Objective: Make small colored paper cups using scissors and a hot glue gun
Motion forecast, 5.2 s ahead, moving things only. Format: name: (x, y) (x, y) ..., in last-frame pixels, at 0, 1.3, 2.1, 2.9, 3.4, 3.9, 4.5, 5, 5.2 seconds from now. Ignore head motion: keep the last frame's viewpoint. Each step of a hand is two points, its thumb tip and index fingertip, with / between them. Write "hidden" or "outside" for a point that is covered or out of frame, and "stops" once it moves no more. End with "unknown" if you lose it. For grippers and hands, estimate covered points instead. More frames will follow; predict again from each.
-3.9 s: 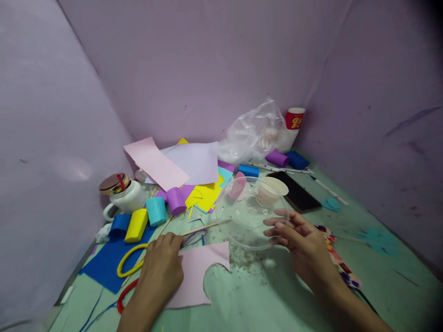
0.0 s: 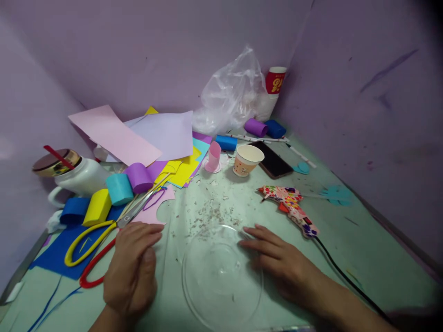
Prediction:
clear round plastic lid: (223, 277) (217, 237) (220, 240) (216, 251) (219, 244) (219, 248) (212, 242) (218, 231) (214, 236)
left hand: (154, 248)/(167, 242) (211, 254)/(210, 235) (188, 231)/(186, 228) (179, 225)/(179, 236) (172, 230)/(176, 229) (180, 229)/(180, 226) (182, 219)/(182, 220) (178, 233)/(184, 234) (183, 232)/(190, 226)
right hand: (270, 261)/(253, 268) (226, 259)/(220, 223) (247, 224)/(244, 209) (243, 219)/(246, 232) (259, 222)/(254, 233) (251, 213)/(248, 228) (243, 223)/(238, 208) (258, 223)/(250, 226) (248, 227)/(240, 227)

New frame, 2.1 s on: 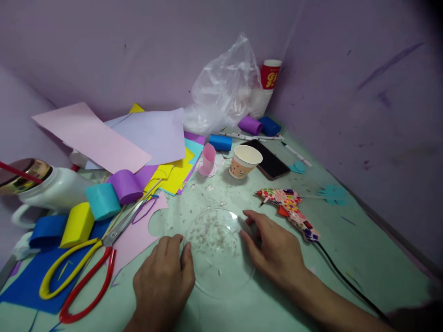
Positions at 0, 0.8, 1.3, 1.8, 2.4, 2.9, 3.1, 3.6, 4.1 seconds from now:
clear round plastic lid: (219, 252) (217, 269) (220, 266) (219, 268) (211, 258) (217, 249) (213, 251) stops
left hand: (184, 245)/(181, 241) (173, 242)/(174, 254) (166, 254)/(169, 252) (175, 250)/(174, 244) (177, 236)/(176, 233) (173, 254)/(179, 255) (179, 249)/(186, 241) stops
right hand: (247, 232)/(243, 215) (244, 231)/(247, 242) (263, 238)/(256, 246) (253, 225)/(249, 238) (244, 234)/(236, 215) (261, 235)/(253, 240) (249, 238)/(241, 239) (246, 236)/(238, 237) (246, 235)/(238, 238)

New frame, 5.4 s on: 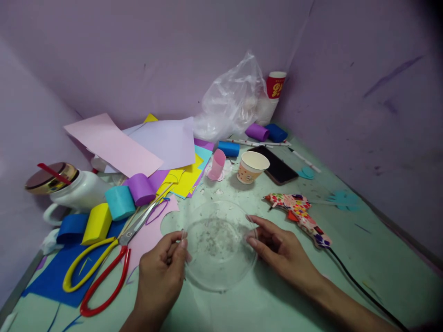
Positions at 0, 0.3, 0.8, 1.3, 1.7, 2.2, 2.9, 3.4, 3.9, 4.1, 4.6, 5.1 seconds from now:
clear round plastic lid: (221, 245) (220, 246) (223, 249) (224, 249) (240, 218) (248, 199) (229, 263) (227, 261) (227, 260) (227, 258) (226, 257) (229, 268)
left hand: (188, 238)/(187, 239) (189, 237)/(187, 240) (193, 242)/(193, 251) (192, 240)/(192, 250) (185, 227)/(182, 210) outside (247, 314)/(245, 280) (246, 301)/(243, 277) (239, 295)/(241, 280) (236, 293)/(240, 280) (249, 306)/(239, 277) (200, 263)/(193, 250)
right hand: (251, 238)/(244, 220) (249, 241)/(242, 217) (253, 237)/(246, 217) (256, 231)/(244, 219) (287, 221)/(282, 216) (279, 216)/(275, 214) (275, 261)/(252, 255) (256, 284)/(236, 273) (242, 272)/(233, 268) (242, 274)/(232, 268) (252, 258)/(237, 250) (252, 247)/(253, 242)

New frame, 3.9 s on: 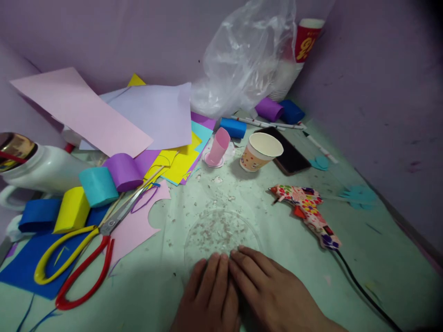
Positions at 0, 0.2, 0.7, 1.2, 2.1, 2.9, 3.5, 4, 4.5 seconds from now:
clear round plastic lid: (221, 256) (222, 256) (221, 255) (223, 264) (215, 295) (218, 259) (216, 254) (217, 255) (217, 251)
left hand: (232, 297)/(235, 277) (230, 295)/(234, 277) (243, 311)/(233, 275) (191, 258)/(184, 243) (155, 281)/(147, 288) (181, 283)/(197, 282) (186, 294)/(192, 312) (176, 282)/(180, 297) (170, 254)/(172, 257)
right hand: (238, 275)/(227, 265) (239, 282)/(227, 265) (252, 261)/(234, 250) (250, 242)/(251, 236) (268, 288)/(269, 285) (279, 260)/(252, 260) (267, 265)/(245, 267) (271, 257)/(252, 257) (262, 240)/(255, 234)

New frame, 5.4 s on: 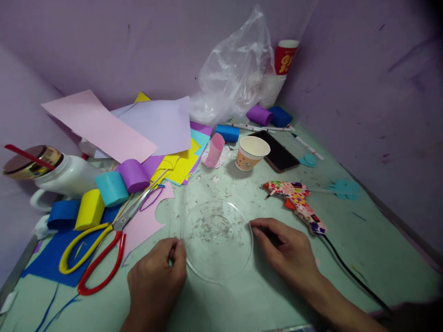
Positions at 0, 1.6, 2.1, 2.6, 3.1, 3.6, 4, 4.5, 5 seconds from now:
clear round plastic lid: (217, 241) (205, 220) (213, 243) (222, 250) (223, 250) (224, 277) (221, 286) (220, 270) (214, 245)
right hand: (256, 230)/(250, 226) (272, 244)/(258, 203) (268, 242)/(255, 202) (263, 239)/(257, 227) (262, 234)/(261, 232) (257, 213)/(252, 210) (203, 225)/(211, 225) (227, 220)/(248, 233) (270, 247)/(259, 228)

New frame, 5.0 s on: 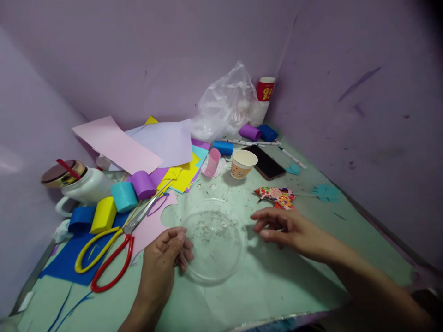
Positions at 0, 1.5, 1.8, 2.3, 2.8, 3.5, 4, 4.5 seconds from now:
clear round plastic lid: (213, 241) (215, 247) (217, 231) (218, 237) (218, 238) (218, 238) (224, 254) (207, 222)
left hand: (187, 232)/(184, 233) (183, 231)/(182, 221) (182, 241)/(183, 237) (188, 238)/(188, 243) (188, 238)/(188, 244) (188, 237)/(189, 244) (182, 243)/(175, 226) (189, 242)/(188, 256)
right hand: (260, 239)/(251, 226) (249, 227)/(239, 219) (251, 222)/(251, 233) (242, 220)/(250, 235) (242, 220)/(250, 235) (242, 220)/(249, 235) (246, 213)/(259, 234) (254, 210)/(243, 213)

